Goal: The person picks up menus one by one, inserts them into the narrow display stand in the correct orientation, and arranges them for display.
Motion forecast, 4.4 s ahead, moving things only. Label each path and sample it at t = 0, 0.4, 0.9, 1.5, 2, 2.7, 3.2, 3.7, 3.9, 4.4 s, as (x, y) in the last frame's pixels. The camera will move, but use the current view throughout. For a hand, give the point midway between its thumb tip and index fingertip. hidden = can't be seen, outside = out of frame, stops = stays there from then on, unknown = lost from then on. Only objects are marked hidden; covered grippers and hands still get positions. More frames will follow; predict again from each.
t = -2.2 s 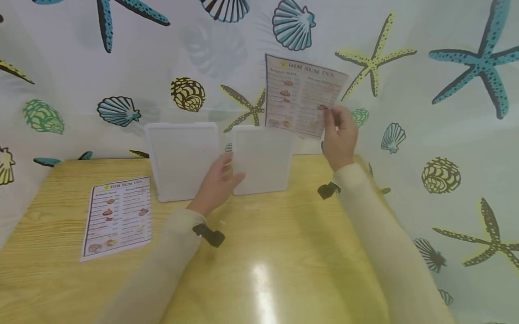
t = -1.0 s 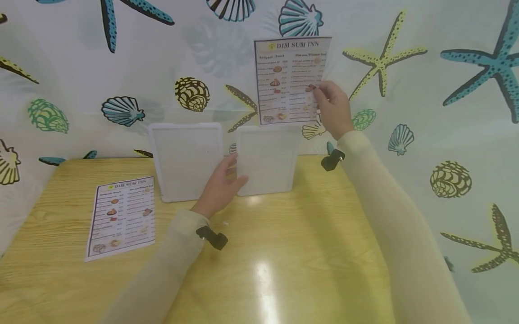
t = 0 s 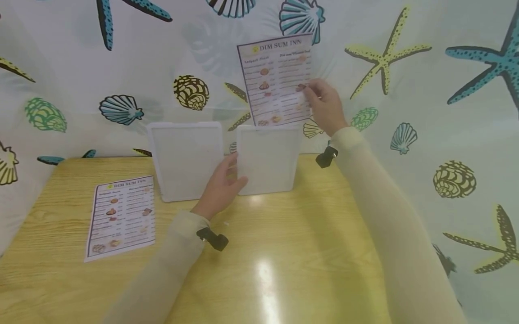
Dim Sum Inn paper menu: (277, 83) (270, 89) (266, 92) (264, 95) (267, 102) (267, 102) (269, 105) (269, 105) (271, 106) (273, 107)
right hand: (285, 97) (280, 104) (278, 101) (277, 103) (277, 109) (280, 106) (279, 110) (279, 112) (279, 113) (281, 115)

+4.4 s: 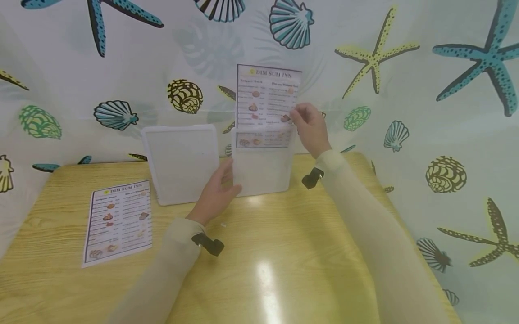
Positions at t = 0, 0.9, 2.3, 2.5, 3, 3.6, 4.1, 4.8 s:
Dim Sum Inn paper menu: (267, 109) (269, 110) (266, 120) (266, 121) (264, 122) (267, 120) (263, 129) (263, 132)
right hand: (275, 117) (276, 108) (274, 109) (274, 108) (271, 107) (273, 106) (269, 112) (273, 112)

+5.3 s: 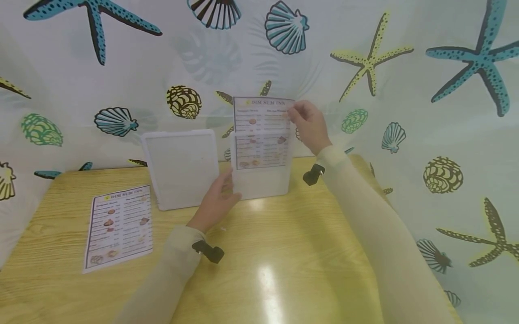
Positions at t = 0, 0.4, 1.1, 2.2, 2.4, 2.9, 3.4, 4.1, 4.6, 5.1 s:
Dim Sum Inn paper menu: (263, 134) (262, 136) (265, 133) (262, 143) (261, 144) (261, 145) (261, 143) (261, 147) stops

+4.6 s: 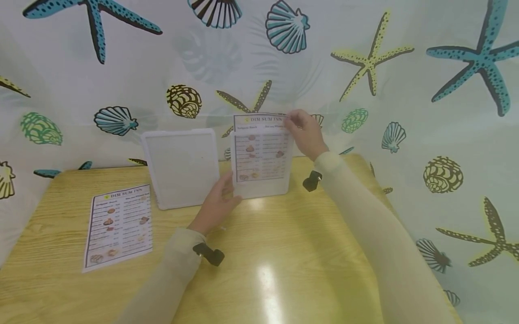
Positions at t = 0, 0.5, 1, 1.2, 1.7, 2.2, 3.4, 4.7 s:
Dim Sum Inn paper menu: (261, 148) (261, 149) (263, 151) (262, 153) (262, 153) (261, 158) (262, 160) (261, 162)
right hand: (269, 124) (266, 121) (266, 124) (266, 126) (263, 123) (263, 127) (254, 131) (257, 136)

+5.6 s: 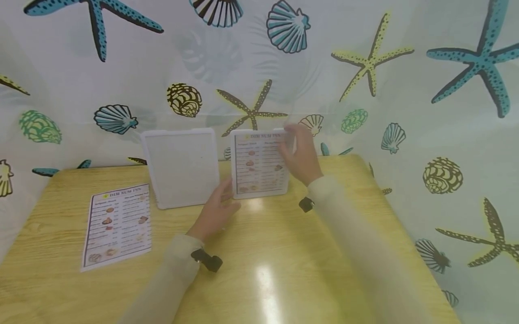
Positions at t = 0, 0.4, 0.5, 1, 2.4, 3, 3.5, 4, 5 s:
Dim Sum Inn paper menu: (118, 226) (118, 226) (118, 226) (118, 226) (118, 226) (118, 226) (118, 226) (118, 226) (120, 212)
left hand: (225, 186) (220, 189) (218, 190) (211, 195) (191, 190) (187, 188) (178, 189) (154, 200) (140, 218)
right hand: (267, 138) (275, 145) (278, 148) (276, 160) (265, 173) (253, 180) (250, 184) (246, 187) (241, 194)

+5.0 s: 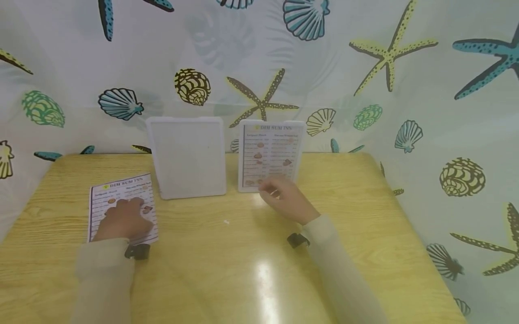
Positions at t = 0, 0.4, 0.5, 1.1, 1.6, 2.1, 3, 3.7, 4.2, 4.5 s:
Dim Sum Inn paper menu: (123, 202) (128, 205) (131, 207) (162, 226) (192, 228) (204, 236) (208, 245) stops
left hand: (143, 209) (149, 212) (153, 213) (158, 214) (168, 216) (185, 219) (201, 225) (198, 225) (201, 224) (205, 221)
right hand: (247, 189) (245, 191) (245, 191) (244, 192) (243, 195) (242, 196) (240, 200) (239, 201) stops

